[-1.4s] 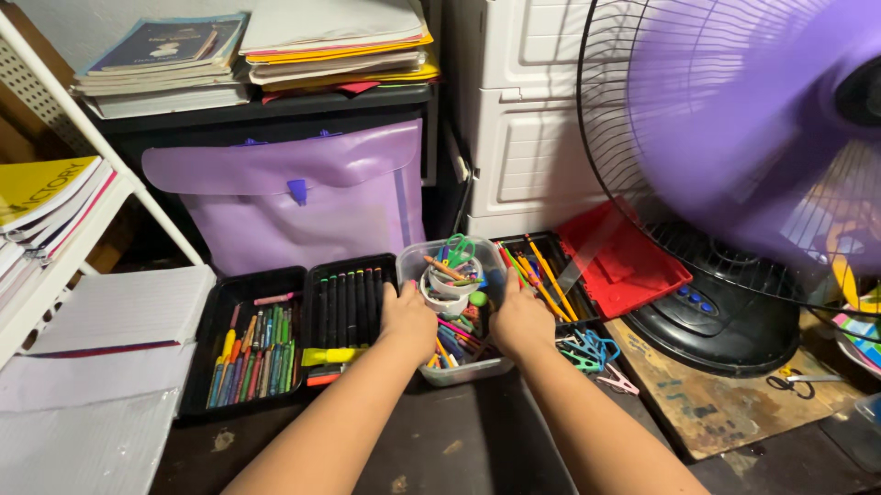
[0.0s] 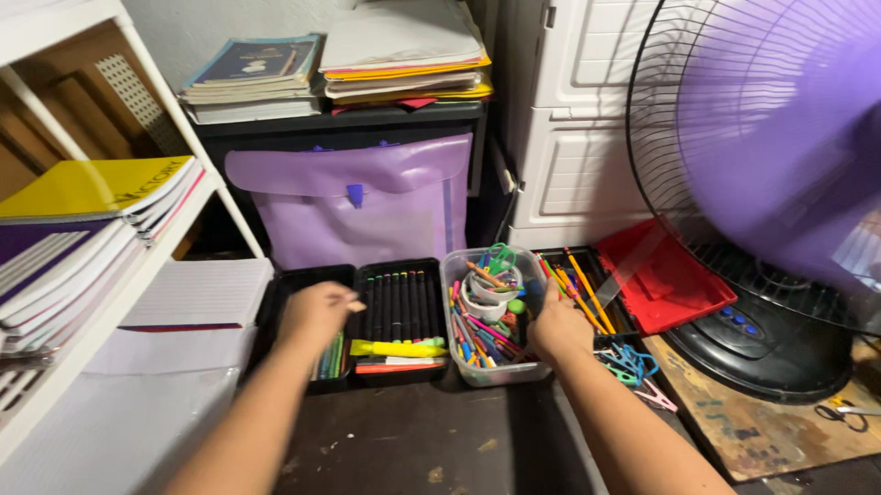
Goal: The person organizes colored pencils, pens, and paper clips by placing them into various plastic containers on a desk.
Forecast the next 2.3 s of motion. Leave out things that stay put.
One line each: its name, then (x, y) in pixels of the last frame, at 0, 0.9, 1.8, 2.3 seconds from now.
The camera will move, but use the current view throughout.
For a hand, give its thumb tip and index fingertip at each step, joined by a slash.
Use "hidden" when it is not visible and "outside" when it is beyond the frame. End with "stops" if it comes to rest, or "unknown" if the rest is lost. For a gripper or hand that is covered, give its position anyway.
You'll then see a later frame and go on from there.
pink pen: (489, 330) (489, 330) (510, 309) (524, 296)
left hand: (351, 298)/(350, 298) (404, 299)/(406, 283) (484, 335)/(490, 333) (500, 307)/(496, 297)
right hand: (541, 321)/(558, 279) (539, 318)/(556, 278) (539, 318)/(558, 279) (522, 296)/(551, 272)

